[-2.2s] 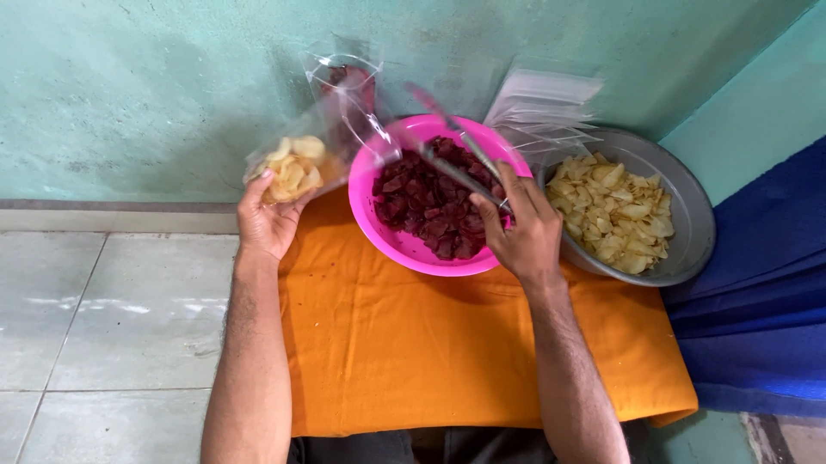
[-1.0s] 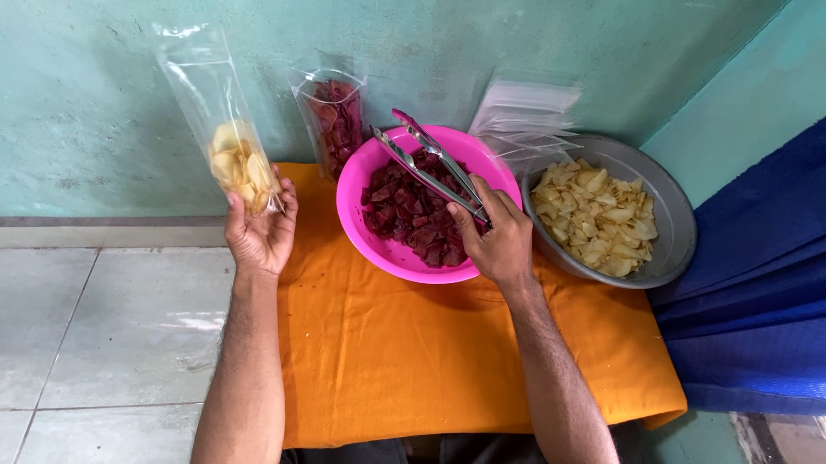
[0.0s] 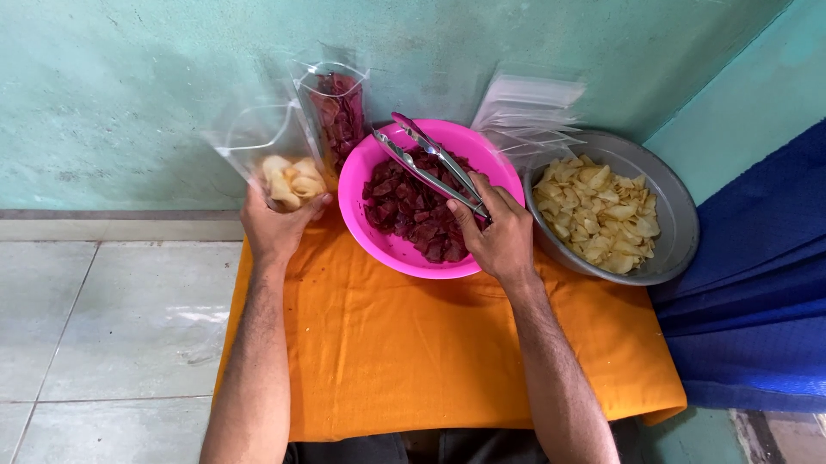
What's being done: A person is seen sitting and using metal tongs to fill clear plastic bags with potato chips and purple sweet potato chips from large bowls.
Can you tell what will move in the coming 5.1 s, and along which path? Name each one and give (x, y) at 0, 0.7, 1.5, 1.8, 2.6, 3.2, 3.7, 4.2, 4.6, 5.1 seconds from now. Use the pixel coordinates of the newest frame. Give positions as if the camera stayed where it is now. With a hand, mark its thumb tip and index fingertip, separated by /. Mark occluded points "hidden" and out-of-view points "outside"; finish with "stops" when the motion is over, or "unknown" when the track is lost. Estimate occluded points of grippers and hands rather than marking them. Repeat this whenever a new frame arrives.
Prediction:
clear plastic bag of yellow potato chips: (276, 157) (291, 163) (272, 151) (285, 135) (289, 138) stops
metal tongs with pink tips: (435, 168) (434, 169) (442, 161) (450, 150) (536, 130) (633, 216) (625, 223) (646, 206) (634, 209) (614, 192)
left hand: (329, 202)/(278, 171) (341, 202)/(294, 172) (325, 197)/(262, 167) (282, 189)/(253, 164) (248, 174)/(274, 166) (247, 181)/(276, 168) (248, 181)/(274, 168) (245, 182)/(273, 170) stops
right hand: (453, 200)/(470, 172) (452, 200)/(469, 173) (457, 195)/(477, 169) (464, 192)/(489, 161) (534, 199)/(533, 172) (623, 239)/(646, 213) (637, 247)/(660, 222) (648, 222)/(670, 216) (636, 236)/(661, 212) (628, 206)/(640, 252)

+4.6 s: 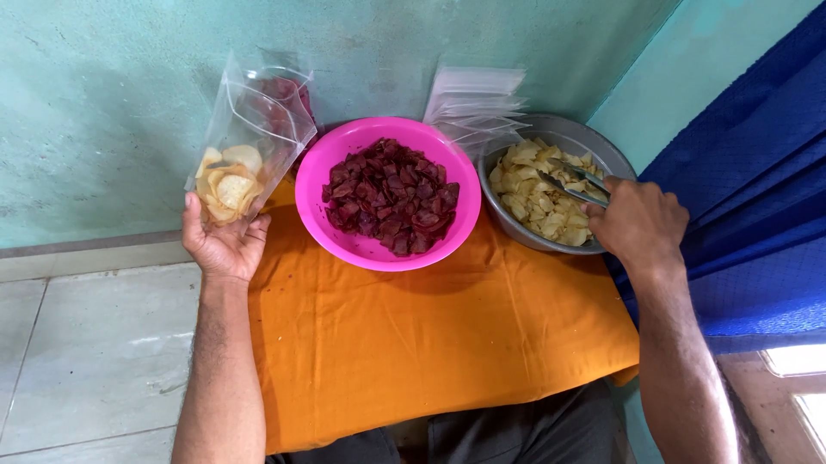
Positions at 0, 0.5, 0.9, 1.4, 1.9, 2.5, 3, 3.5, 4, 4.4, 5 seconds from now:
clear plastic bag of yellow potato chips: (248, 147) (243, 148) (243, 148) (246, 148) (262, 156) (287, 169) (304, 188) (301, 195) (302, 196) (295, 191) (239, 141)
metal tongs with pink tips: (581, 184) (561, 170) (600, 180) (564, 185) (596, 181) (441, 173) (363, 187) (347, 199) (351, 200) (355, 195) (427, 155)
small yellow potato chip: hidden hidden hidden hidden (544, 127) (357, 147) (263, 180) (266, 183) (269, 185) (260, 182) hidden
left hand: (194, 196)/(221, 176) (189, 196)/(224, 175) (189, 196)/(224, 175) (190, 195)/(224, 176) (206, 190)/(236, 175) (228, 190)/(245, 177) (240, 194)/(259, 183) (232, 199)/(241, 161) (235, 203)/(240, 159) (226, 198)/(233, 161) (204, 191)/(225, 170)
right hand: (585, 209)/(605, 184) (574, 181)/(590, 223) (599, 202)/(625, 179) (578, 207)/(586, 185) (614, 200)/(630, 189) (470, 196)/(476, 161) (406, 190)/(402, 174) (377, 208)/(367, 188) (379, 211)/(375, 190) (392, 207)/(381, 182) (436, 199)/(458, 165)

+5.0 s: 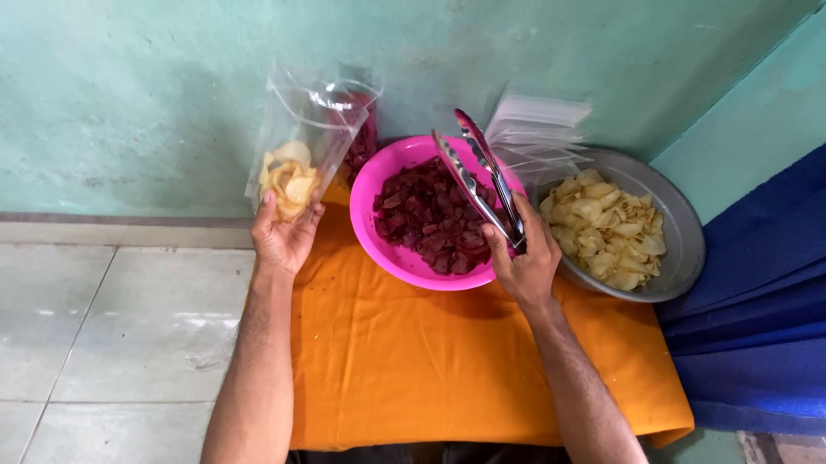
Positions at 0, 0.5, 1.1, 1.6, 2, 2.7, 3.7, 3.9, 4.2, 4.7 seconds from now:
clear plastic bag of yellow potato chips: (305, 147) (310, 154) (314, 155) (323, 163) stops
metal tongs with pink tips: (483, 180) (492, 182) (557, 152) (654, 240) (616, 232) (615, 222) (620, 230) (624, 229) (626, 240) (621, 240)
right hand: (485, 225)/(513, 195) (489, 224)/(520, 197) (554, 205)/(583, 183) (655, 265)/(687, 244) (618, 253)/(636, 228) (626, 247)/(639, 230) (640, 261)/(648, 229) (646, 258)/(654, 232) (637, 267)/(650, 238) (631, 267)/(647, 237)

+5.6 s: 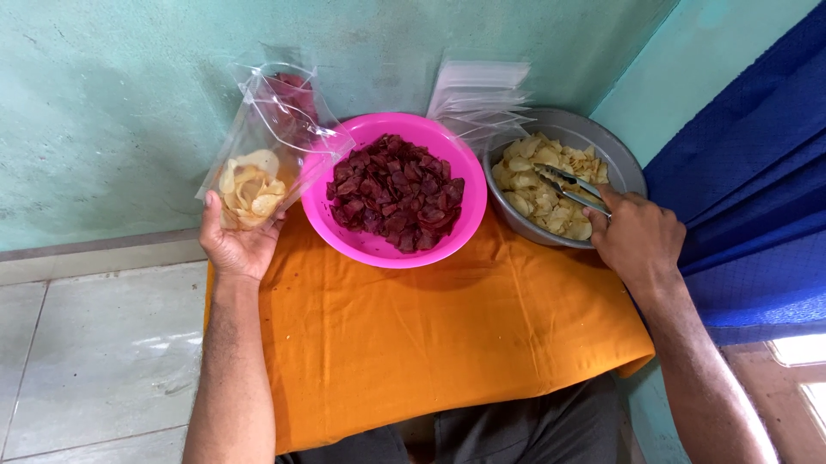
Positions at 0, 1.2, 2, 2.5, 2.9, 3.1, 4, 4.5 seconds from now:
clear plastic bag of yellow potato chips: (271, 155) (299, 170) (314, 187) (313, 193) stops
metal tongs with pink tips: (577, 189) (439, 169) (394, 185) (352, 195) (347, 193) (347, 194) (355, 207) (350, 205)
large pale potato chip: hidden (360, 153) (313, 183) (275, 203) (272, 200) (272, 202) hidden hidden
left hand: (214, 194)/(242, 170) (245, 196)/(262, 175) (256, 198)/(276, 188) (253, 196)/(273, 176) (260, 201)/(274, 180) (257, 200)/(273, 172) (256, 201)/(279, 179) (255, 204)/(287, 173)
right hand: (590, 210)/(600, 186) (505, 186)/(489, 174) (465, 209)/(440, 190) (419, 206)/(380, 192) (391, 211)/(368, 199) (388, 211)/(368, 198) (409, 202)/(372, 201) (407, 200)/(372, 195)

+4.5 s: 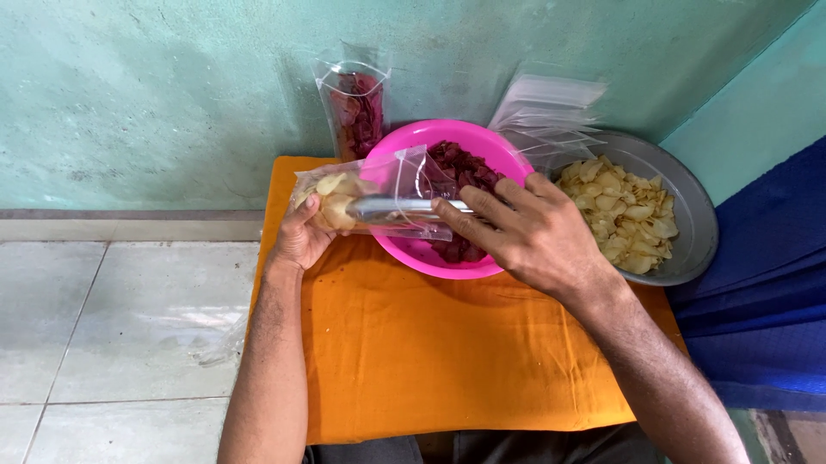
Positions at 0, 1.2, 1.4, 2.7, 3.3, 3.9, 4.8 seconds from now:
clear plastic bag of yellow potato chips: (369, 197) (271, 128) (263, 123) (309, 151) (309, 156) (318, 156) (307, 150)
metal tongs with pink tips: (416, 210) (505, 168) stops
left hand: (319, 197)/(349, 170) (250, 170)/(280, 155) (258, 171)/(281, 162) (353, 197)/(304, 163) (359, 196)/(299, 162) (371, 197)/(292, 159) (352, 194)/(291, 164)
right hand: (472, 212)/(439, 202) (514, 223)/(535, 188) (515, 225)/(537, 188) (510, 224)/(535, 186) stops

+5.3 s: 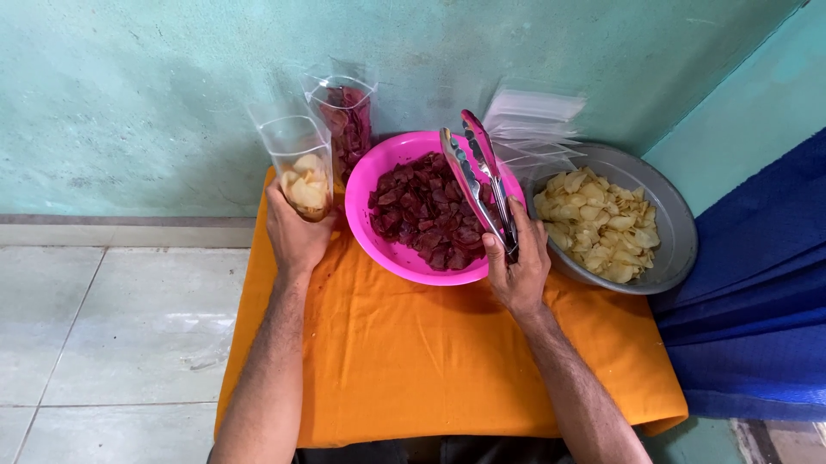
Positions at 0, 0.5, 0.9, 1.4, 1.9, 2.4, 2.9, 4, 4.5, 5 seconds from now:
clear plastic bag of yellow potato chips: (298, 164) (275, 156) (304, 164) (313, 167) (316, 168) stops
metal tongs with pink tips: (481, 180) (495, 177) (662, 194) (613, 206) (643, 206) (633, 217) (638, 206) (642, 208) (631, 199) (633, 205)
left hand: (337, 205)/(285, 177) (319, 189)/(256, 166) (332, 200)/(270, 167) (334, 203)/(277, 170) stops
right hand: (487, 234)/(512, 197) (500, 229)/(527, 195) (668, 223)/(682, 214) (622, 235)/(642, 215) (657, 231)/(674, 215) (649, 234)/(662, 212) (656, 225)/(665, 208) (676, 220)/(673, 205) (669, 212)/(658, 195) (655, 220)/(672, 203)

